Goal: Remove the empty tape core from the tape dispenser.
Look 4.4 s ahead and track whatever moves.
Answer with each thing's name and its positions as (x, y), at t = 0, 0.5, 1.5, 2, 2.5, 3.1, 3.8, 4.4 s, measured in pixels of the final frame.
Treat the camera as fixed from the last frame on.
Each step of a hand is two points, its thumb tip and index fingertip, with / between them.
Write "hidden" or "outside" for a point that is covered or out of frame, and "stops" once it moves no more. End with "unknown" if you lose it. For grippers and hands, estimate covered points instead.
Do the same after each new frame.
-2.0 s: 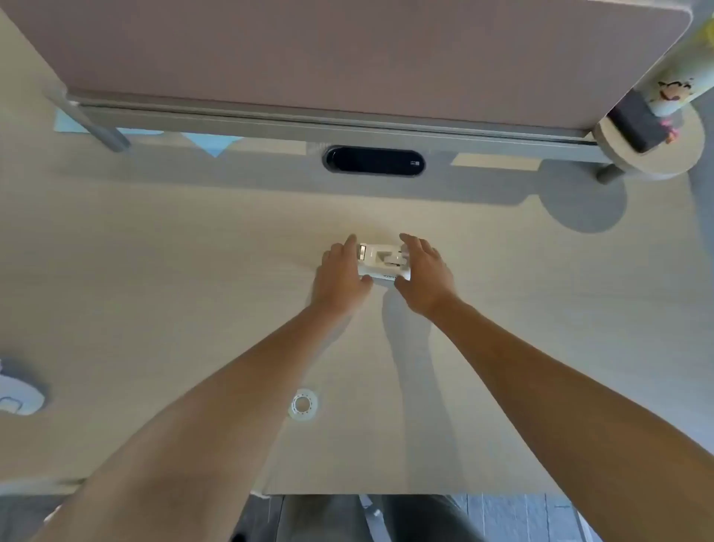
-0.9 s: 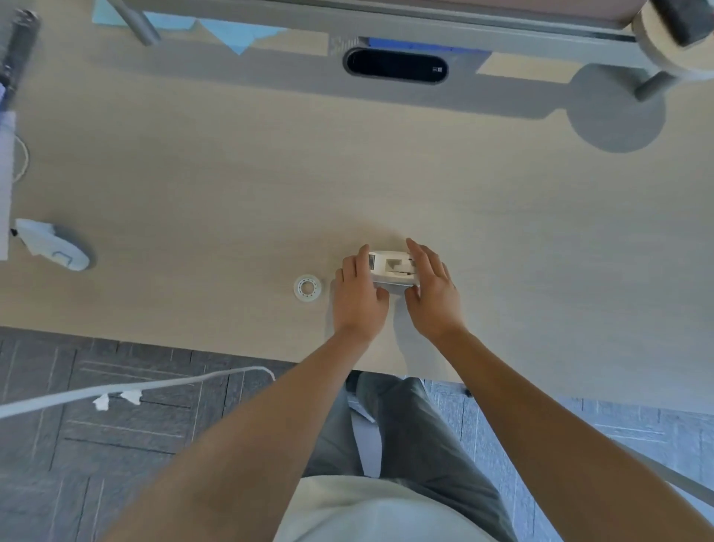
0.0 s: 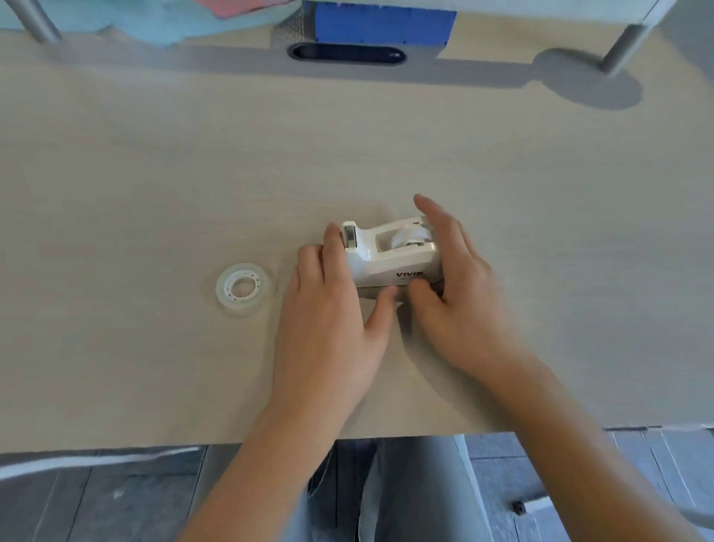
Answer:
white tape dispenser: (390, 257) (376, 333) stops
empty white tape core: (409, 236) (409, 236) (432, 238) (372, 305) (362, 322) (359, 333) (357, 332) (342, 355)
small white square spindle: (411, 244) (411, 244) (432, 241) (373, 306) (364, 318) (363, 321) (378, 314) (372, 281)
left hand: (387, 285)/(332, 220) (402, 328)/(370, 248) (372, 322)/(344, 272) (347, 323)/(350, 313) (342, 337)/(346, 316) (337, 357)/(347, 329) (350, 334)/(350, 329) (341, 336)/(323, 326)
right hand: (419, 282)/(417, 200) (438, 274)/(442, 220) (456, 243)/(441, 240) (383, 312)/(375, 305) (380, 366)/(366, 342) (378, 365)/(361, 344) (373, 352)/(372, 322) (369, 301)/(362, 287)

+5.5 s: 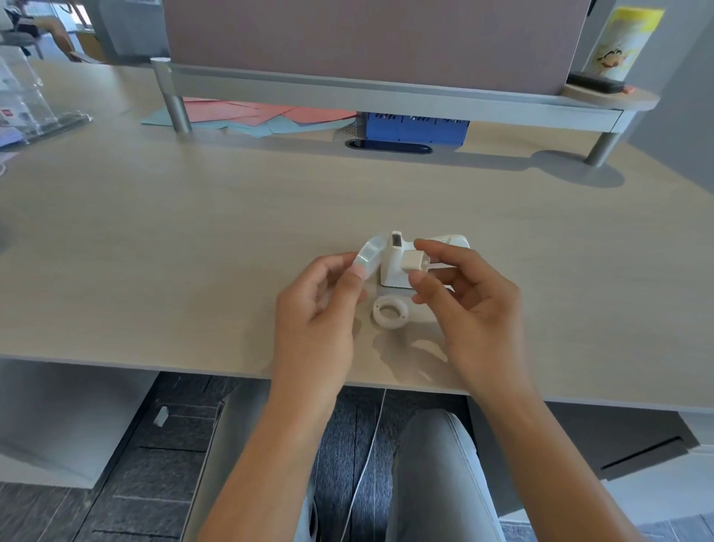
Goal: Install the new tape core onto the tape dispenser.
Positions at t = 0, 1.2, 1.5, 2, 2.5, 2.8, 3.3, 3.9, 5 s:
clear tape roll: (369, 257) (389, 267) (389, 269) (393, 274) (388, 274) (389, 278) (388, 272) (394, 270) (395, 269)
small white square spindle: (414, 260) (399, 274) (397, 276) (403, 283) (398, 279) (401, 284) (398, 275) stops
left hand: (355, 265)/(369, 259) (384, 282)/(391, 265) (382, 281)/(391, 266) (388, 287)/(397, 272) (384, 286)/(393, 273) (386, 288)/(396, 275) (382, 286)/(389, 271) (391, 289)/(402, 267) (408, 291)/(403, 270)
right hand: (417, 276)/(420, 250) (414, 280)/(404, 258) (414, 277)/(407, 263) (414, 277)/(406, 270) (415, 279)/(407, 267) (416, 281)/(406, 272) (421, 272)/(411, 272) (426, 274)/(417, 266) (422, 284)/(417, 266)

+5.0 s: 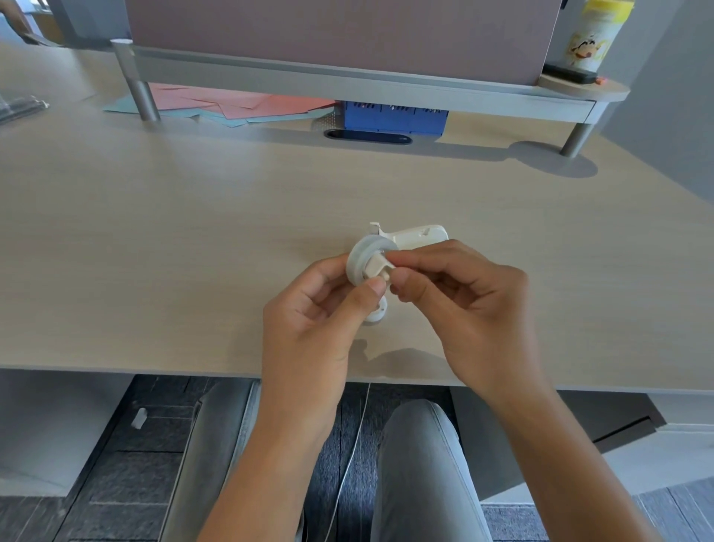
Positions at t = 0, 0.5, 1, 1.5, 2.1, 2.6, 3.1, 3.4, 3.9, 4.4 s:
clear tape roll: (370, 260) (378, 268) (383, 282) (387, 272) (394, 277) (392, 279) (391, 282) (390, 283) (395, 272) (406, 270)
small white square spindle: (378, 267) (388, 277) (389, 284) (388, 276) (394, 280) (392, 280) (392, 282) (390, 283) (405, 272) (407, 273)
left hand: (384, 282)/(379, 261) (362, 275)/(384, 257) (370, 282)/(389, 270) (395, 286)/(385, 270) (387, 286)/(388, 275) (384, 285)/(385, 274) (385, 287)/(385, 277) (383, 289)/(383, 277) (364, 293)/(385, 278) (385, 273)/(389, 258)
right hand: (399, 276)/(393, 257) (409, 273)/(394, 260) (405, 274)/(402, 258) (411, 275)/(402, 273) (412, 277)/(407, 277) (409, 275)/(405, 277) (405, 276)/(404, 280) (404, 276)/(403, 281) (426, 274)/(406, 265) (435, 266)/(406, 261)

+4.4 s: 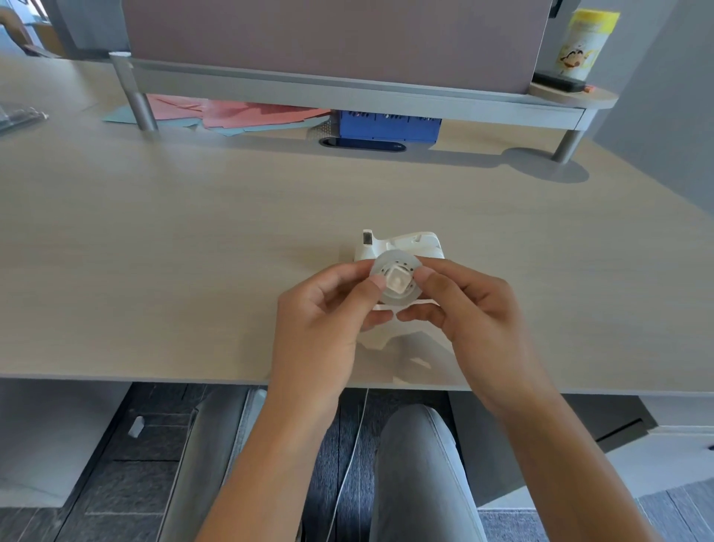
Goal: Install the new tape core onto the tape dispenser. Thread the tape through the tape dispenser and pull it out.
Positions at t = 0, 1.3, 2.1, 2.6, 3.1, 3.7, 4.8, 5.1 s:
clear tape roll: (397, 277) (427, 226) (419, 240) (417, 243) (414, 242) stops
small white square spindle: (398, 279) (427, 229) (421, 246) (420, 248) (416, 248) stops
left hand: (377, 279)/(381, 265) (395, 278)/(362, 234) (399, 279)/(365, 240) (400, 282)/(368, 241) (402, 280)/(363, 227) (402, 287)/(386, 246) (405, 287)/(386, 246) (401, 260)/(378, 232)
right hand: (425, 273)/(397, 268) (432, 226)/(428, 217) (428, 239)/(422, 233) (438, 238)/(429, 236) (427, 237)/(420, 234) (429, 236)/(426, 237) (431, 230)/(417, 235) (426, 240)/(421, 238)

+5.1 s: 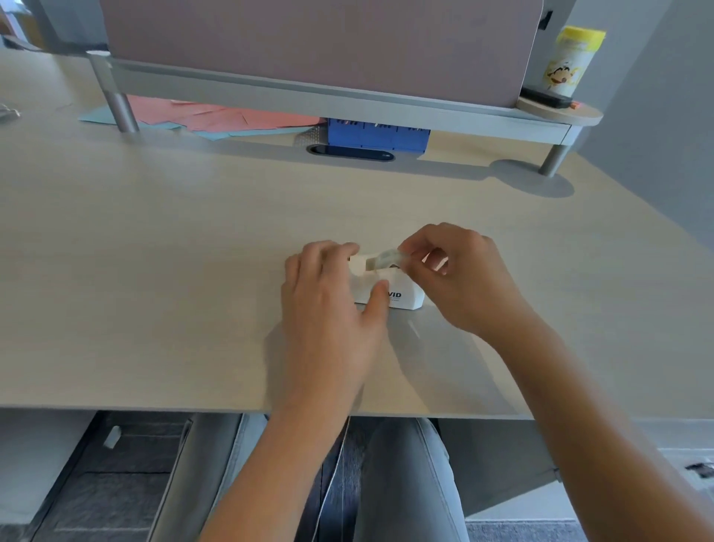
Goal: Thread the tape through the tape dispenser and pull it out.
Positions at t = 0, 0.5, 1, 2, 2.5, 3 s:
white tape dispenser: (388, 284) (408, 292) (390, 288) (369, 280) (365, 282) (356, 284)
left hand: (382, 282)/(360, 251) (394, 240)/(393, 248) (367, 240)/(374, 249) (291, 233)/(304, 235) (283, 244)/(295, 238) (277, 256)/(291, 260)
right hand: (409, 260)/(403, 258) (411, 263)/(409, 254) (389, 277)/(404, 254) (381, 270)/(391, 244) (366, 230)/(371, 235) (347, 236)/(357, 235)

